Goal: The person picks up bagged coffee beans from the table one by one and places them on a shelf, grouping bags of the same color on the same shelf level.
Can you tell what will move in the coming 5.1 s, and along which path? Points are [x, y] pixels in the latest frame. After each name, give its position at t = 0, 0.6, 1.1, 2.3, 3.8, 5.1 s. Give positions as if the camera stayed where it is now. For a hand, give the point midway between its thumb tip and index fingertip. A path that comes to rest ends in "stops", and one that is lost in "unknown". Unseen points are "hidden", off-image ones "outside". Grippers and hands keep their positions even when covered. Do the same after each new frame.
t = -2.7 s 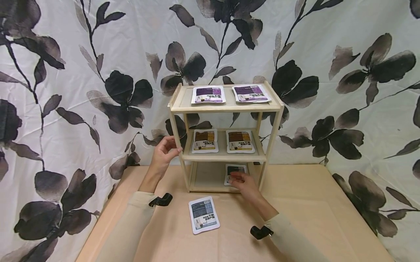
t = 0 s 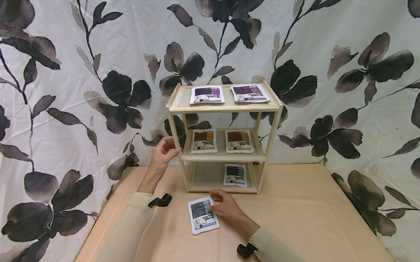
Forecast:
white coffee bag with gray-blue label: [203, 215] [203, 215] [204, 216] [205, 217] [208, 194] [207, 174]
right hand: [214, 201] [210, 203] [210, 203] [213, 211] [218, 187] [220, 168]

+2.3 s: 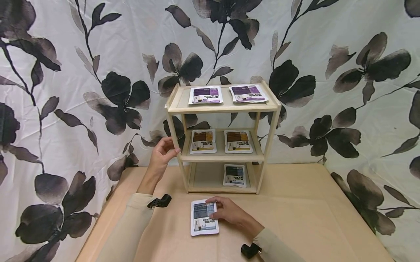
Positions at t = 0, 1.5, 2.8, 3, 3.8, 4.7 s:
white coffee bag with gray-blue label: [205, 217] [207, 194] [207, 174] stops
right hand: [212, 211] [218, 187] [219, 168] [221, 166] [222, 169] [221, 174]

